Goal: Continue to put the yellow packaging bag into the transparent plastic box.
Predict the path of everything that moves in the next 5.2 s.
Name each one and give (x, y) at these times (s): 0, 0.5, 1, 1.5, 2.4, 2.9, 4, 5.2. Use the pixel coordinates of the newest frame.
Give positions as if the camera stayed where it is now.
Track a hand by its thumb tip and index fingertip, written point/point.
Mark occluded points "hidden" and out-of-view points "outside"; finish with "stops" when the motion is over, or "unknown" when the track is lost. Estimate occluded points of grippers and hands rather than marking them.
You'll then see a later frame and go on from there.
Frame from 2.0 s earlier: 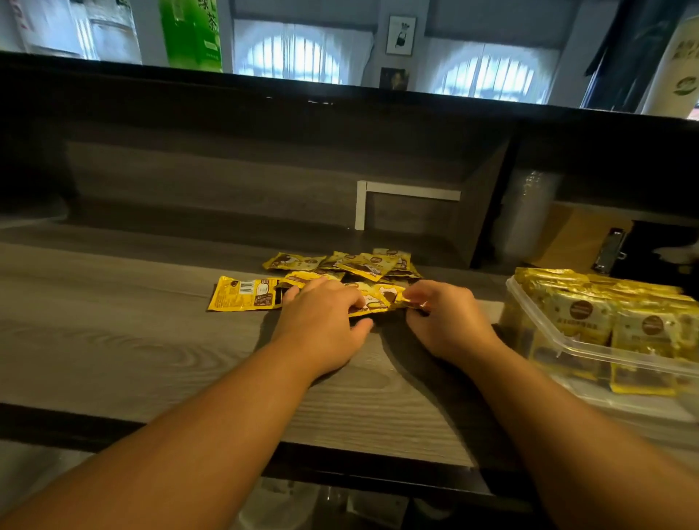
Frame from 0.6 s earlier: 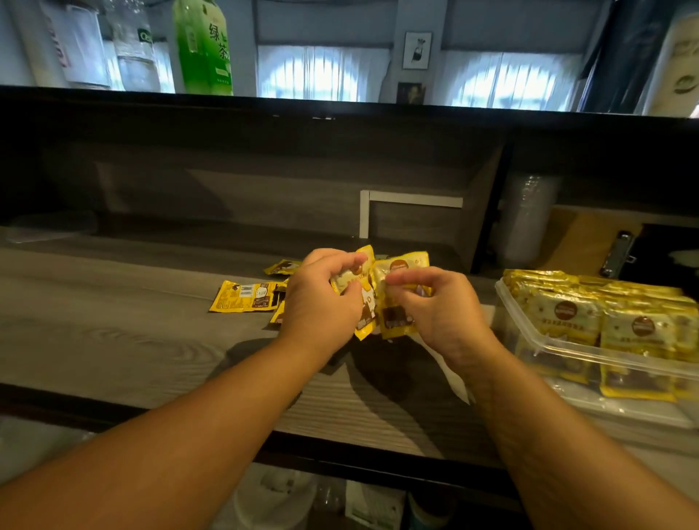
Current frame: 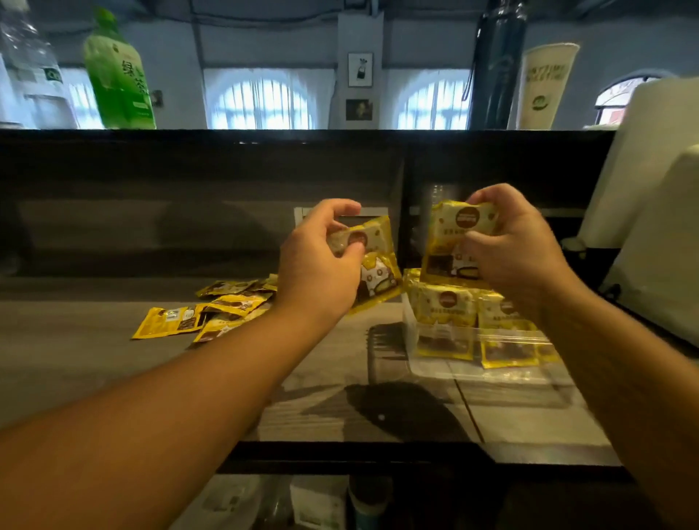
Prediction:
yellow packet: (369, 266) (498, 284) (491, 324) (487, 335) (478, 323) hidden hidden hidden
yellow packet: (459, 245) (554, 316) (550, 329) (548, 335) (532, 320) hidden hidden hidden
yellow packet: (169, 320) (169, 320) (169, 320) (169, 320) (169, 320) (147, 318) (188, 292) (209, 319)
left hand: (360, 236)/(361, 201) (483, 252)/(487, 245) (494, 296)/(491, 283) (479, 350)/(490, 257) (413, 262)/(399, 230) (199, 312)/(200, 314) (172, 274)/(182, 284) (209, 304)/(223, 296)
right hand: (458, 230)/(467, 194) (543, 291)/(548, 281) (532, 311)/(537, 291) (536, 330)/(491, 254) (425, 291)/(408, 223) (253, 315)/(252, 290) (268, 326)/(266, 282) (253, 311)/(248, 296)

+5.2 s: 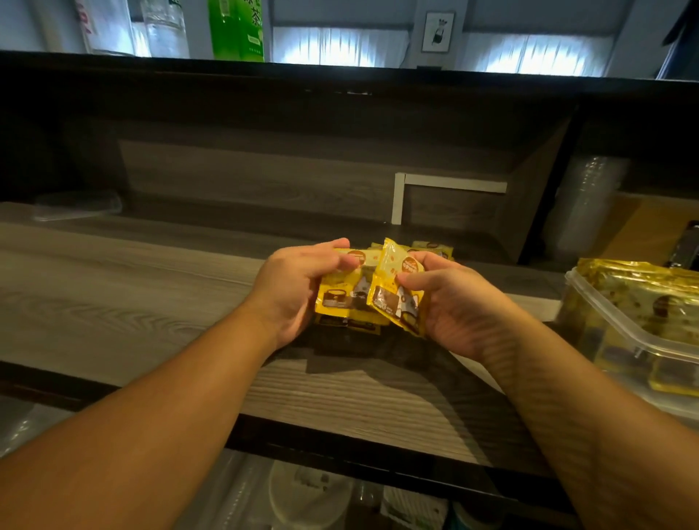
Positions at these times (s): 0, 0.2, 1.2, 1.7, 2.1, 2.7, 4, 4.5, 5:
yellow packet: (347, 286) (351, 288) outside outside outside outside hidden hidden hidden
yellow packet: (398, 286) (396, 287) outside outside outside outside hidden hidden hidden
yellow packet: (349, 322) (349, 322) (349, 322) (349, 322) (349, 322) (349, 322) (351, 299) (358, 287) (383, 294)
yellow packet: hidden hidden (451, 281) (451, 281) (451, 281) (451, 281) (419, 289) (424, 293) (486, 255)
left hand: (343, 269)/(359, 261) (343, 277)/(348, 230) outside (668, 320)/(667, 286) (696, 371)/outside (673, 352)/(689, 263) (362, 275)/(346, 243) (359, 264)/(351, 246) (372, 270)/(371, 260)
right hand: (393, 284)/(385, 265) (390, 281)/(385, 261) outside outside outside outside/(675, 260) (412, 286)/(422, 281) (411, 306)/(442, 272) (477, 262)/(495, 226)

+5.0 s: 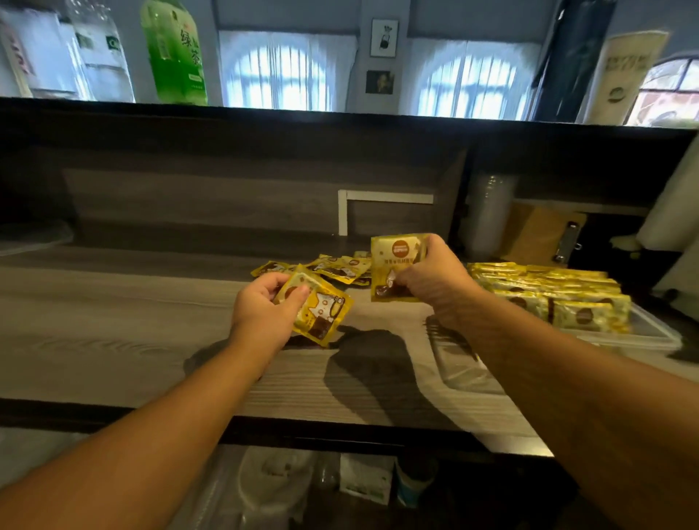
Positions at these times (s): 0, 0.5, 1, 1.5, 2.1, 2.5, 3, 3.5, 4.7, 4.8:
transparent plastic box: (562, 317) (562, 317) (562, 317) (562, 317) (562, 317) (517, 345) (472, 348) (474, 338) stops
yellow packet: (316, 306) (503, 256) (568, 313) (550, 335) (533, 326) (499, 329) (453, 332) (452, 332) hidden hidden
yellow packet: (398, 267) (564, 242) (664, 264) (639, 275) (588, 331) (546, 335) (503, 335) (506, 334) hidden hidden
left hand: (307, 287)/(304, 279) (484, 230)/(487, 224) (574, 305)/(570, 290) (554, 354)/(564, 262) (537, 337)/(552, 261) (502, 338)/(524, 269) (459, 342)/(471, 271) (451, 349)/(454, 266) (315, 299)/(311, 266) (305, 304)/(297, 273)
right hand: (389, 273)/(404, 243) (558, 242)/(566, 217) (662, 264)/(676, 231) (638, 281)/(648, 234) (592, 330)/(558, 255) (543, 332)/(522, 274) (496, 333)/(467, 267) (487, 331)/(450, 255) (348, 258)/(344, 218) (327, 261)/(321, 227)

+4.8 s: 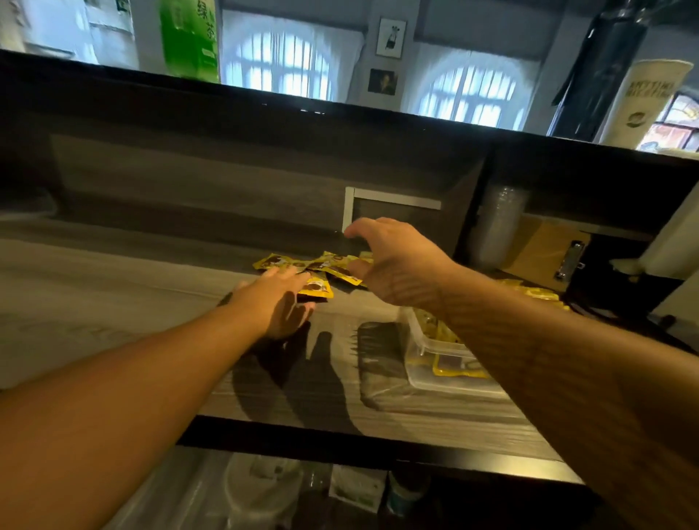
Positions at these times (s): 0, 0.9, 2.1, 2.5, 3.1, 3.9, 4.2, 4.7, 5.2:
yellow packet: (311, 286) (239, 261) (303, 257) (482, 283) (456, 340) (449, 338) (449, 341) (449, 345) hidden
yellow packet: hidden (285, 267) (393, 216) (546, 236) (582, 295) (519, 346) (517, 354) (511, 358) hidden
yellow packet: hidden (284, 302) (284, 302) (284, 302) (284, 302) (284, 302) (284, 302) (289, 309) (295, 316)
left hand: (314, 304)/(306, 270) (239, 267)/(237, 235) (289, 244)/(294, 238) (461, 260)/(467, 252) (454, 320)/(459, 282) (440, 343)/(464, 267) (454, 339)/(463, 266) (335, 298)/(320, 280) (300, 328)/(303, 285)
right hand: (347, 261)/(341, 225) (300, 255)/(294, 239) (392, 223)/(411, 171) (541, 228)/(543, 205) (570, 281)/(577, 248) (501, 320)/(502, 301) (500, 335)/(512, 315) (464, 292)/(473, 280) (361, 265)/(359, 260)

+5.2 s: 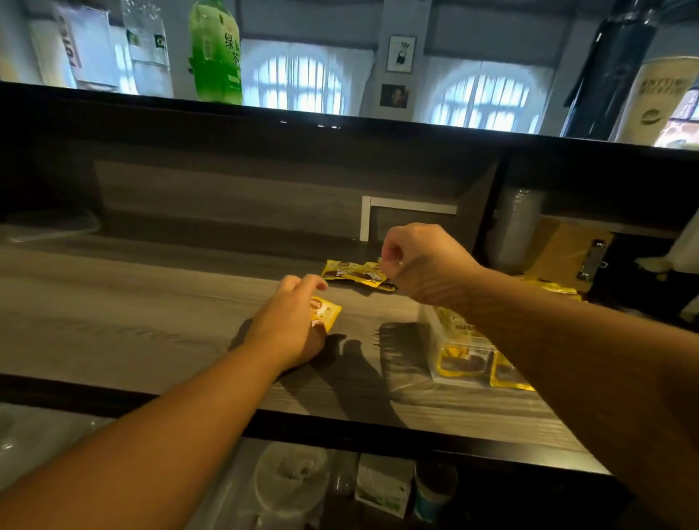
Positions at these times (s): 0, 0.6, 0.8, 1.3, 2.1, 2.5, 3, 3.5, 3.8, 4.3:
yellow packet: (320, 315) (270, 282) (274, 282) (278, 280) (404, 245) (534, 286) (551, 331) (520, 347) (514, 346) (501, 334)
yellow packet: hidden (360, 276) (361, 274) (333, 299) (501, 256) (585, 307) (573, 354) (568, 354) (563, 350) (550, 341)
left hand: (325, 327)/(326, 287) (299, 287)/(272, 248) (303, 286)/(277, 249) (294, 283)/(268, 241) (375, 237)/(369, 210) (491, 261)/(491, 237) (516, 306)/(519, 288) (519, 329)/(497, 292) (507, 358)/(503, 263) (499, 353)/(505, 273)
right hand: (382, 265)/(379, 260) (346, 310)/(350, 285) (350, 306)/(359, 282) (347, 281)/(350, 273) (517, 244)/(521, 217) (600, 302)/(591, 268) (576, 318)/(567, 317) (556, 327)/(547, 279) (554, 340)/(512, 257) (526, 333)/(504, 273)

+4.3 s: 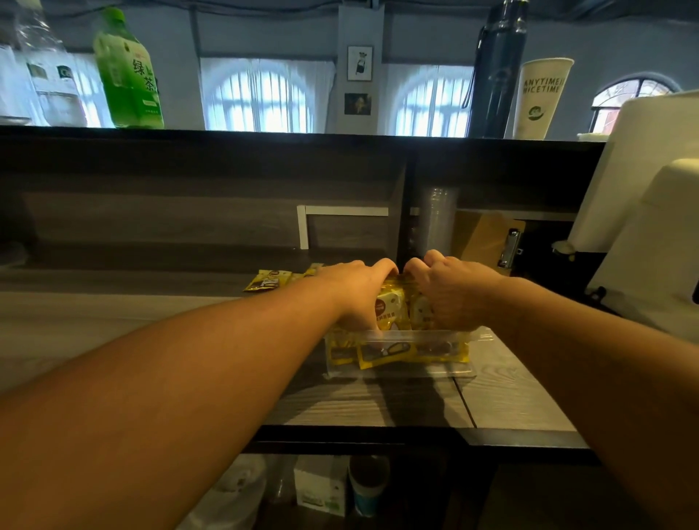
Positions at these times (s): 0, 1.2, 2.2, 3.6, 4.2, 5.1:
yellow packet: (384, 326) (384, 340) (384, 340) (384, 340) hidden hidden
yellow packet: (268, 281) (280, 291) (255, 256) (257, 240) (375, 300) (359, 336)
yellow packet: hidden (302, 274) (314, 278) (334, 229) (441, 226) (405, 332)
left hand: (387, 344)/(397, 268) (269, 302)/(260, 286) (249, 263)/(218, 228) (256, 237)/(231, 207) (380, 288)/(378, 264) (369, 300)/(363, 304)
right hand: (420, 323)/(401, 268) (282, 262)/(296, 267) (291, 282)/(308, 272) (340, 219)/(335, 206) (438, 236)/(449, 197) (399, 313)/(396, 304)

